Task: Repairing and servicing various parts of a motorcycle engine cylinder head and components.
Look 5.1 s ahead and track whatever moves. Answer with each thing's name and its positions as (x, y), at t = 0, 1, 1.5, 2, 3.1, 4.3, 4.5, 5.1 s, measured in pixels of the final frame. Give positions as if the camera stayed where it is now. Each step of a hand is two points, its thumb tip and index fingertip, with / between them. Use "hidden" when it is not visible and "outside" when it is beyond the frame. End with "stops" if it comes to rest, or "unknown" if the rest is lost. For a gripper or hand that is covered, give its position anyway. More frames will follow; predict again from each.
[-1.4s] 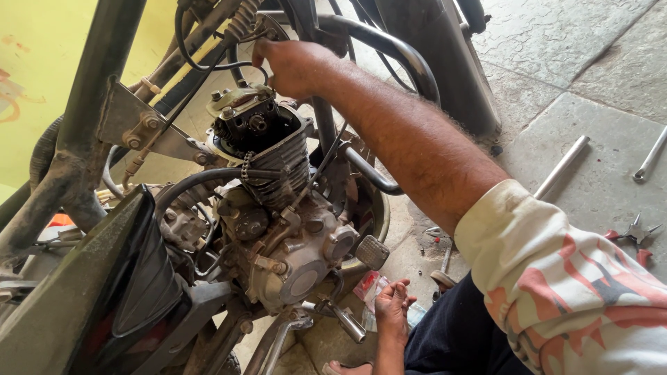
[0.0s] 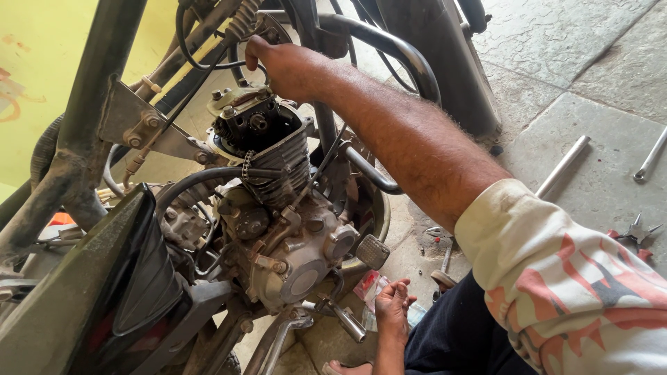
right hand: (279, 79)/(254, 61) (286, 88)/(248, 67) (276, 85)/(242, 57) (279, 86)/(245, 64) (281, 84)/(241, 67) (276, 83)/(247, 67) (273, 83)/(247, 64) (269, 84)/(253, 68)

